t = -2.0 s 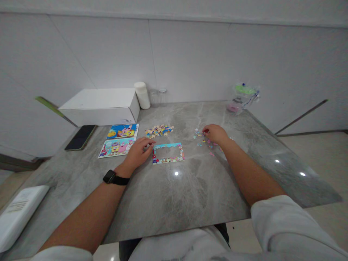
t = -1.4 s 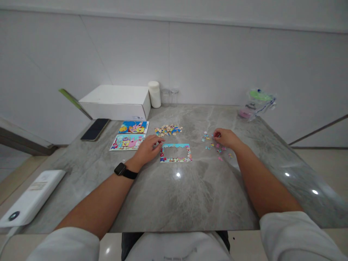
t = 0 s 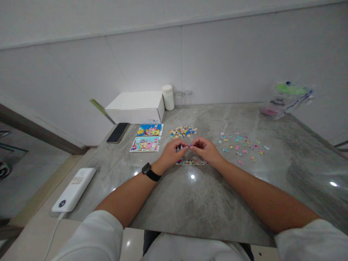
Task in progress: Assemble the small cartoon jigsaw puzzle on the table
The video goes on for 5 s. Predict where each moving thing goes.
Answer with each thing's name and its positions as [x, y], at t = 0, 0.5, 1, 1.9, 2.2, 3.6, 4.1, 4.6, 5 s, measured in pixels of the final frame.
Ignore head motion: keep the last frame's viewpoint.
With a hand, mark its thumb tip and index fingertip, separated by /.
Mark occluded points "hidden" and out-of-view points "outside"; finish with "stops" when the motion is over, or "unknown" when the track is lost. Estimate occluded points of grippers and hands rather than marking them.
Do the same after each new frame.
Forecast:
right hand: [189, 147]/[192, 147] [191, 149]/[190, 144] [191, 149]/[189, 147] [192, 150]/[189, 144] [191, 151]/[188, 145] [195, 147]/[191, 147] [194, 149]/[190, 148] [192, 153]/[187, 152] [191, 153]/[187, 152]

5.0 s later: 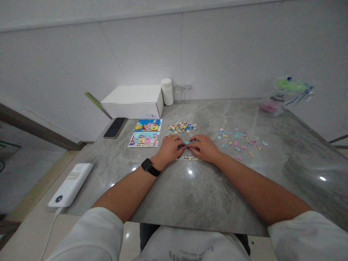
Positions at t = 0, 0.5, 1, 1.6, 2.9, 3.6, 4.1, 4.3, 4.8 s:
white patterned puzzle piece: hidden hidden hidden hidden hidden [246, 130] [224, 133] [219, 140] [216, 143]
left hand: [185, 148]/[185, 146] [183, 148]/[184, 146] [182, 145]/[183, 144] [183, 142]/[184, 142] stops
right hand: [190, 149]/[186, 148] [190, 149]/[186, 148] [191, 148]/[186, 146] [221, 119]/[218, 117] [253, 138]/[254, 136] [245, 129]/[245, 129] [224, 133]/[223, 133] [220, 140]/[218, 139] [230, 132]/[228, 132]

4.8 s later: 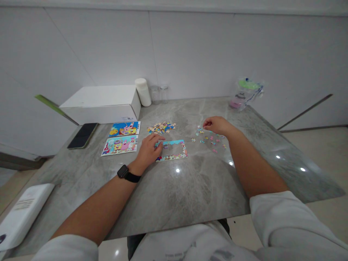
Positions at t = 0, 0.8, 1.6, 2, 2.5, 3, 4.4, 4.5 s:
pink and blue puzzle piece: hidden hidden [222, 138] [219, 138] [221, 138] [220, 136] [214, 133] [212, 137]
left hand: [162, 143]/[165, 141] [162, 144]/[164, 142] [157, 137]/[160, 133] [158, 138]/[162, 134] [159, 138]/[162, 136] [159, 139]/[163, 137] [162, 141]/[165, 140] [162, 141]/[165, 141]
right hand: [205, 128]/[204, 129] [221, 122]/[220, 122] [224, 139]/[222, 138] [219, 137]/[223, 140] [223, 139]/[222, 139] [224, 138]/[220, 137] [214, 134]/[214, 132] [212, 138]/[211, 137]

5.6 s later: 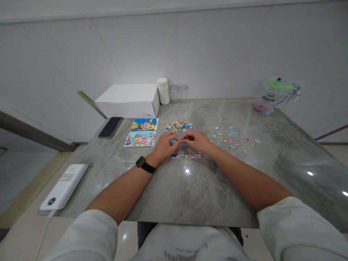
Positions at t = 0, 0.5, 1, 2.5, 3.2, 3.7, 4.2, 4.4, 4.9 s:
pink and blue puzzle piece: [181, 142] [180, 144] [174, 149] [173, 151] hidden hidden hidden hidden hidden
yellow and blue puzzle piece: hidden hidden hidden hidden hidden [219, 134] [219, 134] [219, 134] [196, 136]
left hand: [179, 141]/[178, 143] [179, 144]/[177, 147] [171, 151]/[172, 147] [173, 154]/[174, 149] [172, 142]/[170, 144] [172, 143]/[171, 144] [171, 140]/[170, 144] [172, 140]/[170, 143] [176, 139]/[175, 142]
right hand: [183, 141]/[181, 141] [183, 145]/[181, 145] [180, 151]/[176, 151] [177, 152]/[174, 152] [213, 117]/[211, 117] [226, 129]/[226, 129] [222, 136]/[221, 136] [223, 137]/[222, 136] [197, 136]/[198, 135]

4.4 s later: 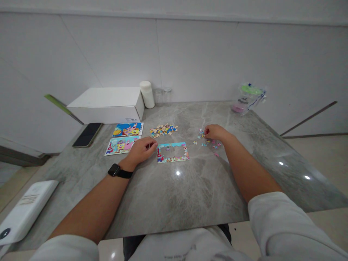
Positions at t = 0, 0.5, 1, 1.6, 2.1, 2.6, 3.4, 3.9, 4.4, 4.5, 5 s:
yellow and blue puzzle piece: [203, 136] [180, 139] [171, 147] [170, 147] [170, 146] [168, 147] [169, 148] [166, 151] stops
left hand: [157, 144]/[156, 148] [161, 143]/[161, 146] [170, 150]/[168, 152] [168, 146]/[166, 150] [167, 145]/[165, 148] [168, 147]/[166, 150] [168, 151]/[168, 147] [166, 152]/[166, 149] [167, 154]/[168, 149] stops
right hand: [207, 137]/[206, 137] [181, 139]/[183, 138] [172, 147]/[172, 147] [170, 152]/[168, 146] [169, 150]/[169, 146] [170, 149]/[168, 146] [170, 149]/[171, 146] [176, 144]/[174, 144] stops

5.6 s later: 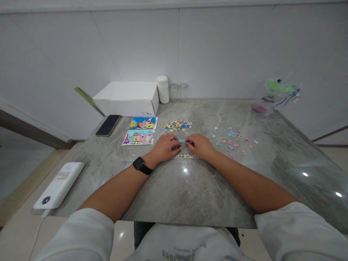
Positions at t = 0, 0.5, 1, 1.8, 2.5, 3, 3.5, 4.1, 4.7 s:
white patterned puzzle piece: hidden hidden hidden [209, 141] [203, 138] [182, 144] [181, 144] [181, 144] [181, 147]
left hand: [180, 150]/[181, 148] [181, 150]/[181, 148] [180, 146]/[181, 147] [177, 141]/[179, 140] [178, 142]/[180, 141] [182, 143]/[180, 145] [180, 142]/[178, 145] [179, 141]/[179, 144] [180, 148]/[181, 147]
right hand: [188, 143]/[185, 143] [187, 144]/[185, 144] [193, 135]/[190, 135] [211, 139]/[209, 138] [205, 138]/[204, 138] [183, 143]/[183, 143] [184, 146]/[182, 145] [184, 145]/[182, 145] [185, 149]/[183, 149]

